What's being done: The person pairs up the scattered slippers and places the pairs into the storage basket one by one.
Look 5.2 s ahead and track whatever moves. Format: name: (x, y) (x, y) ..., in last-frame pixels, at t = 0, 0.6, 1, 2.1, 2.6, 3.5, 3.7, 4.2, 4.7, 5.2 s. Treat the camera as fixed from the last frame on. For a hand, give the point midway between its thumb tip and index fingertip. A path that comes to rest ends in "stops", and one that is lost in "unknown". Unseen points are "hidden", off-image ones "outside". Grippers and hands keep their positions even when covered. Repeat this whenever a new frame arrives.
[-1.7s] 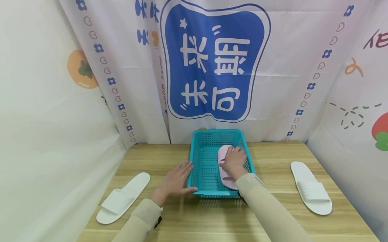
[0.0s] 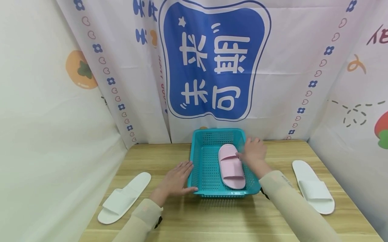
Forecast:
right hand: (238, 147) (249, 146) (255, 147) (281, 157) (290, 166) (300, 178) (301, 178) (302, 181) (302, 184) (302, 186)

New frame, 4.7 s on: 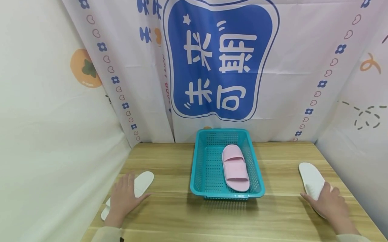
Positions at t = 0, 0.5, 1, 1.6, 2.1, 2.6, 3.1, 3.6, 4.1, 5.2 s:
white slipper: (128, 196) (128, 196) (127, 196) (127, 195) (127, 196) (127, 195) (127, 193) (128, 191) (130, 188) (139, 175)
white slipper: (319, 191) (320, 191) (320, 191) (321, 191) (320, 189) (321, 185) (320, 182) (319, 180) (318, 177) (313, 170)
left hand: (137, 184) (131, 185) (128, 187) (127, 189) (124, 193) (124, 195) (123, 192) (125, 190) (127, 187) (135, 178)
right hand: (309, 188) (309, 190) (311, 192) (312, 192) (312, 190) (313, 187) (313, 184) (314, 182) (313, 180) (309, 176)

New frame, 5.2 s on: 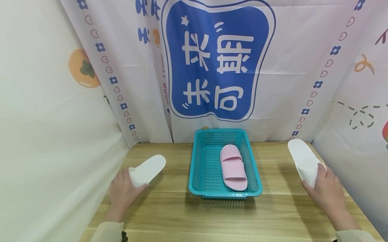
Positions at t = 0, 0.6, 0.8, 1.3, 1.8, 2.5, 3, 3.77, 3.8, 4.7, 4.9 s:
white slipper: (138, 175) (144, 170) (146, 168) (151, 166) (158, 165) (165, 164) (171, 162) (176, 161) (177, 161) (182, 161) (183, 161)
white slipper: (309, 169) (307, 166) (307, 165) (303, 162) (300, 159) (295, 155) (292, 154) (286, 152) (286, 152) (277, 152) (275, 153)
left hand: (134, 178) (139, 172) (140, 171) (145, 169) (151, 167) (158, 165) (164, 163) (170, 162) (170, 162) unknown
right hand: (306, 174) (305, 172) (304, 171) (301, 170) (297, 165) (294, 162) (290, 161) (284, 160) (284, 160) (278, 161) (276, 161)

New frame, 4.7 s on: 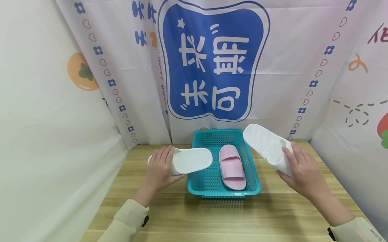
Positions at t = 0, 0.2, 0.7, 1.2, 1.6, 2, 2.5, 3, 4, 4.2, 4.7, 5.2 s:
white slipper: (181, 161) (182, 161) (185, 161) (189, 161) (191, 162) (195, 162) (199, 163) (201, 163) (201, 165) (201, 166) (202, 167) (204, 167)
white slipper: (274, 151) (272, 151) (267, 152) (262, 153) (258, 154) (255, 155) (251, 159) (247, 164) (239, 168) (239, 168) (237, 170) (235, 170)
right hand: (275, 159) (273, 159) (269, 160) (264, 160) (260, 162) (257, 164) (252, 167) (247, 171) (241, 174) (240, 175) (236, 176) (235, 177)

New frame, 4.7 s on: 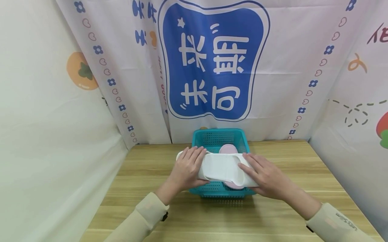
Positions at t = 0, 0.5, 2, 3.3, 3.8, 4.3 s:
white slipper: (202, 166) (204, 167) (210, 168) (213, 169) stops
left hand: (203, 166) (205, 167) (209, 167) (212, 168) stops
right hand: (236, 176) (235, 176) (231, 177) (227, 177) stops

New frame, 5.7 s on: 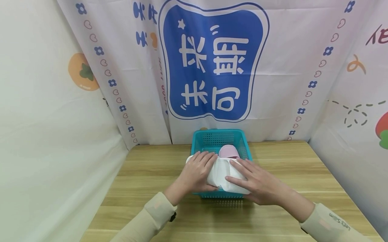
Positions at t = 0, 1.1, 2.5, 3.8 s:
white slipper: hidden (214, 172) (214, 166) (221, 155)
white slipper: (229, 175) (229, 176) (230, 173) (236, 164)
right hand: (230, 188) (228, 189) (229, 185) (236, 174)

